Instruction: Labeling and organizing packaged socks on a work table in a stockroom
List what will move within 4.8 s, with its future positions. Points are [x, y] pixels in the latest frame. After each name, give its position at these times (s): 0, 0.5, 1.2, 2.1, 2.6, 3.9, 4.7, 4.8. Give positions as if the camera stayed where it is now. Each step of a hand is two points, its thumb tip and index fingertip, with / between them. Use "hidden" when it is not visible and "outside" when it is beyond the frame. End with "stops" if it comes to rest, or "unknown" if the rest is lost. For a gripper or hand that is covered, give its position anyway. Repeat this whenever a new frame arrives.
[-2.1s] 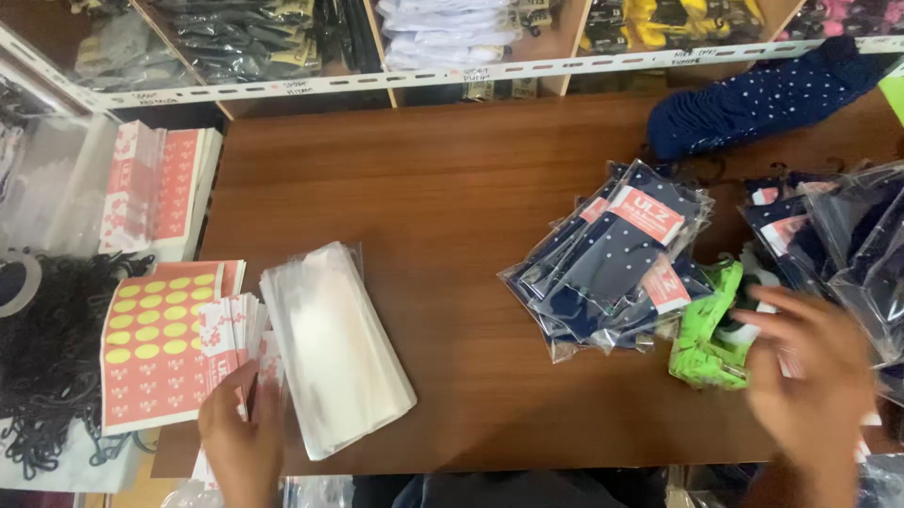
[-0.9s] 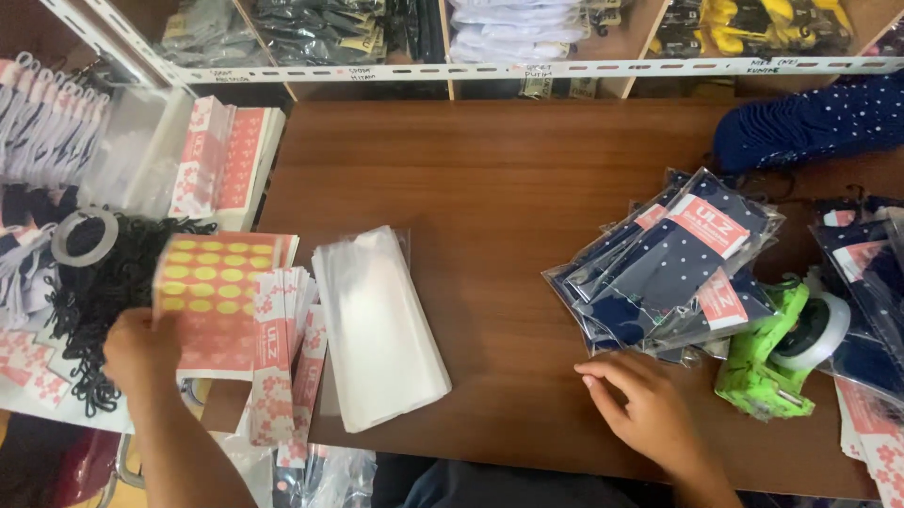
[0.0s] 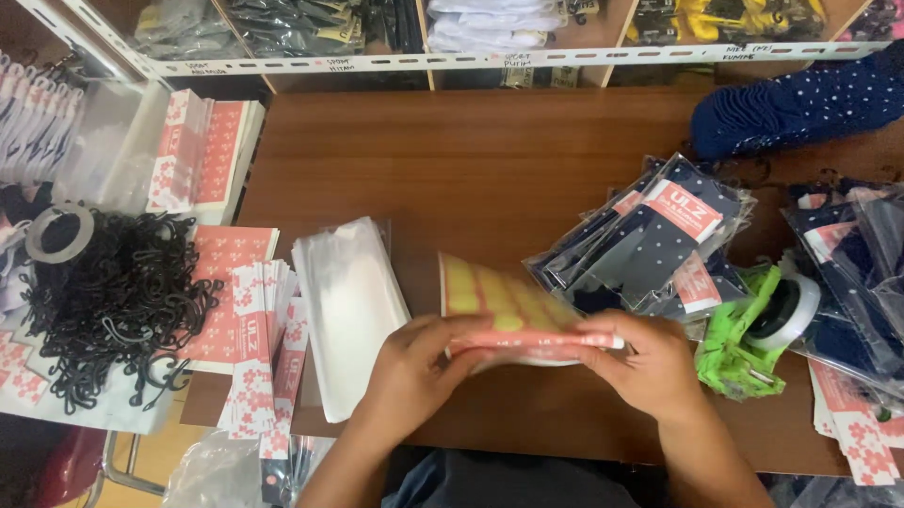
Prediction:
pink sticker sheet with yellow backing: [520, 319] [508, 329] [533, 332] [519, 371] stops
bagged navy dotted socks: [655, 243] [655, 243] [655, 243] [655, 243] [664, 236] [446, 166] stops
bagged navy dotted socks: hidden hidden hidden hidden hidden [540, 273] [441, 235] [410, 216]
bagged navy dotted socks: hidden hidden hidden hidden hidden [620, 227] [610, 242] [601, 238]
left hand: [489, 353]/[486, 325] [476, 316]/[469, 330] [491, 313]/[481, 347] [497, 290]/[501, 260] [610, 277]/[590, 233] [528, 270]/[521, 249] [436, 238]/[397, 204] [485, 254]/[461, 215]
right hand: [569, 348]/[577, 329] [578, 338]/[552, 328] [531, 369]/[539, 284] [626, 268]/[685, 228] [654, 269]/[688, 237] [579, 328]/[613, 270] [580, 285]/[569, 232] [574, 285]/[541, 249]

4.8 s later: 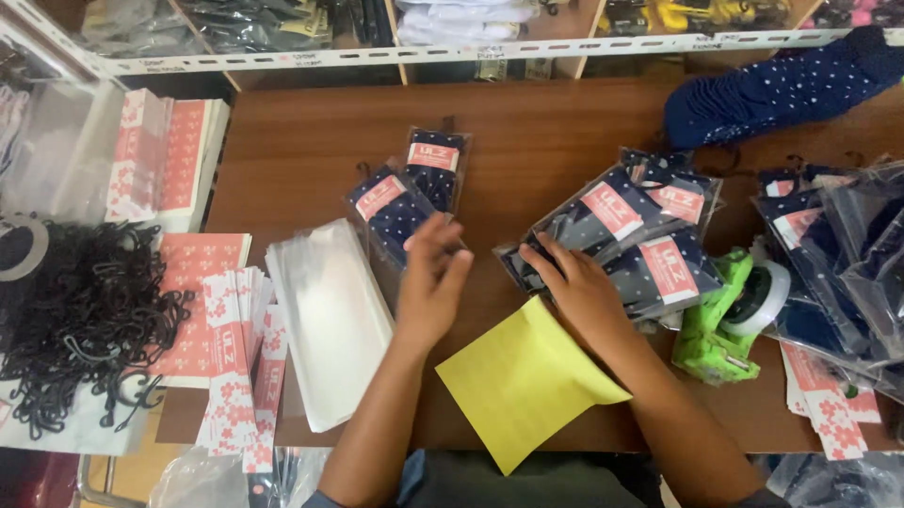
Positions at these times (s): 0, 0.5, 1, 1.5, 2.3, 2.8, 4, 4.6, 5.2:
pink sticker sheet with yellow backing: [523, 384] [523, 384] [523, 384] [523, 384] [523, 384] [523, 384] [523, 384] [556, 326] [547, 361]
bagged navy dotted socks: [582, 236] [550, 234] [534, 263] [468, 245] [387, 235] stops
bagged navy dotted socks: [661, 272] [661, 272] [661, 272] [653, 271] [512, 300] [508, 262] [422, 208] stops
left hand: [466, 256]/[441, 217] [443, 249]/[507, 258] [498, 308]/[510, 271] [449, 279]/[458, 253] [495, 315]/[501, 274] [477, 306]/[439, 253] [509, 301]/[490, 254] [515, 354]/[524, 308] [497, 362]/[501, 354]
right hand: [557, 282]/[523, 248] [558, 263]/[607, 191] [545, 324]/[554, 232] [577, 299]/[598, 224] [574, 331]/[540, 281] [548, 336]/[529, 287] outside [645, 350]/[648, 300] [593, 387]/[587, 371]

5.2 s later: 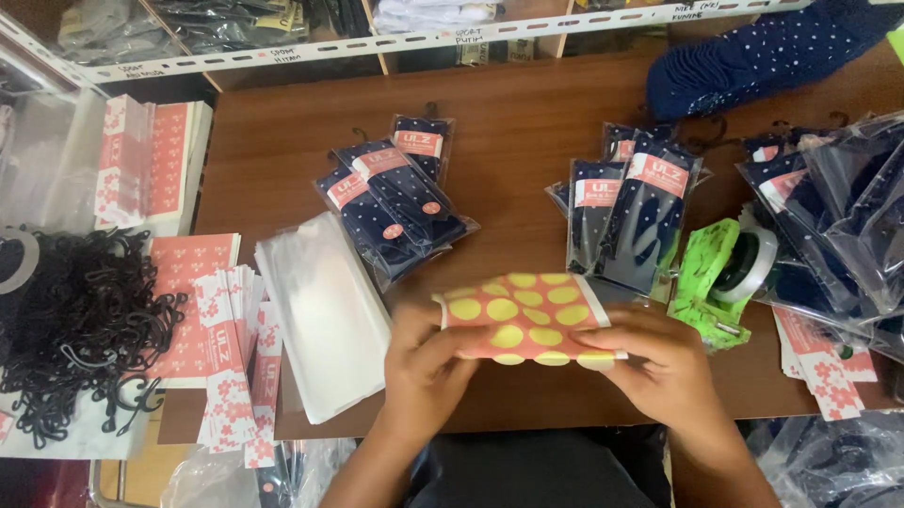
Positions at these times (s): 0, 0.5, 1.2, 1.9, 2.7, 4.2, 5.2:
pink sticker sheet with yellow backing: [525, 322] [525, 363] [541, 371] [492, 362] stops
bagged navy dotted socks: [646, 212] [646, 212] [646, 212] [561, 239] [512, 229] [343, 225] [343, 225]
bagged navy dotted socks: [592, 223] [592, 223] [592, 223] [592, 223] [592, 223] [529, 246] [419, 220]
left hand: [486, 336]/[489, 327] [512, 342]/[501, 345] [491, 335]/[505, 284] [538, 251]/[527, 222] [475, 257]/[462, 208] [501, 270]/[491, 225] [417, 249]/[399, 215]
right hand: [583, 354]/[576, 339] [585, 324]/[580, 306] [505, 423]/[527, 339] [574, 350]/[558, 307] [581, 280]/[588, 245] [563, 317]/[566, 260] [613, 266]/[590, 215]

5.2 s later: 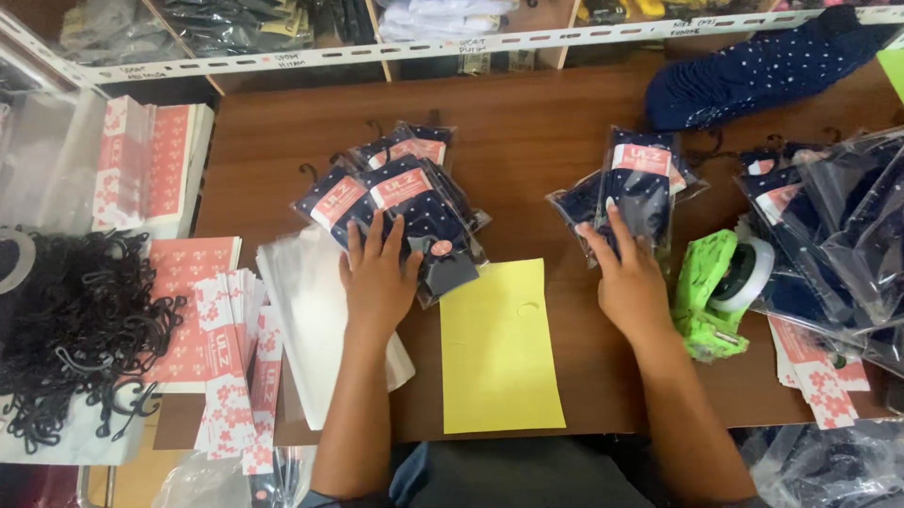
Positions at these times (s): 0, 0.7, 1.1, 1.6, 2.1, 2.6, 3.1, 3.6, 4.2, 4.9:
pink sticker sheet with yellow backing: [499, 346] [499, 346] [499, 346] [499, 346] [499, 346] [499, 346] [499, 346] [524, 340] [535, 350] [538, 312]
bagged navy dotted socks: [638, 198] [529, 286] [522, 288] [347, 239] [319, 234] [319, 234] [319, 234] hidden hidden hidden
bagged navy dotted socks: [586, 200] [586, 200] [586, 200] [609, 189] [424, 244] [483, 238] [392, 200] [384, 229] stops
left hand: [417, 254]/[399, 220] [542, 289]/[537, 280] [529, 307]/[496, 242] [420, 237]/[388, 201] [448, 245]/[477, 249] [472, 272]/[432, 215] [368, 219]/[296, 177] [501, 361]/[488, 286] [498, 379]/[508, 356] [517, 358]/[508, 312]
right hand: [610, 274]/[588, 224] [586, 327]/[597, 263] [572, 342]/[575, 266] [554, 228]/[565, 179] [490, 350]/[469, 312] [521, 310]/[499, 271] [523, 301]/[520, 250] [591, 350]/[575, 351] [578, 379]/[581, 364] [540, 388]/[550, 406]

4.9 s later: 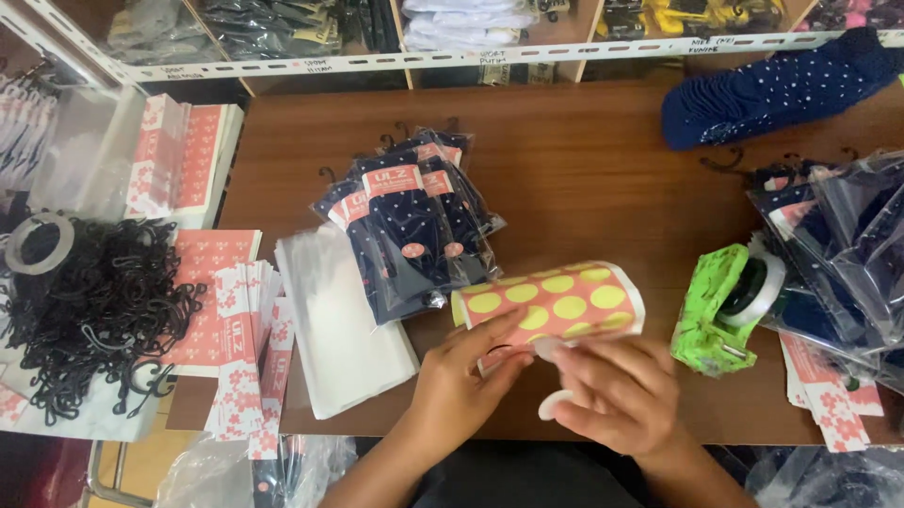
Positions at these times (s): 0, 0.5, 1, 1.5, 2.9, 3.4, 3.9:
pink sticker sheet with yellow backing: [548, 310] [506, 319] [504, 329] [540, 307] [635, 368] stops
bagged navy dotted socks: hidden hidden hidden hidden [589, 272] [512, 237] [445, 245]
left hand: [525, 358]/[518, 311] [508, 366]/[500, 328] [507, 353]/[503, 331] [515, 328]/[507, 306] [566, 289]/[544, 236] [485, 253]/[440, 199] [448, 247]/[425, 204]
right hand: [547, 387]/[557, 402] [536, 350]/[641, 380] [554, 353]/[648, 276] [523, 361]/[623, 381] [601, 339]/[667, 278] [743, 288]/[798, 249] [889, 308]/[889, 285]

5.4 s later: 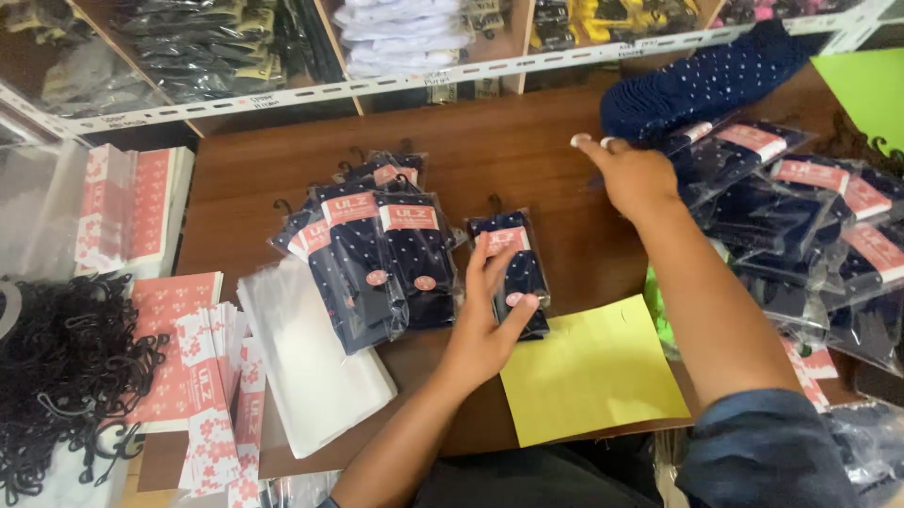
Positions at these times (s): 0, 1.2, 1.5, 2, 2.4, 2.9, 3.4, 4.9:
pink sticker sheet with yellow backing: [593, 371] [593, 371] [593, 371] [593, 371] [593, 371] [593, 371] [597, 361] outside
bagged navy dotted socks: [510, 274] [483, 255] stops
bagged navy dotted socks: [671, 147] [502, 255] [511, 240] [511, 240] [511, 240] [511, 240] hidden hidden
bagged navy dotted socks: hidden [664, 146] [661, 151] [564, 278] [555, 271] [566, 269] [529, 261] [529, 261]
left hand: [525, 295]/[483, 236] [507, 271]/[458, 225] [511, 284]/[493, 248] [531, 315]/[515, 261] [520, 308]/[500, 254] [525, 303]/[510, 250] [526, 317]/[522, 291] outside
right hand: [622, 169]/[580, 135] [578, 200]/[572, 170] [607, 176]/[594, 138] [576, 344]/[565, 336] [579, 334]/[561, 310] [568, 322]/[577, 281] [669, 377]/[691, 385] [466, 420]/[452, 422]

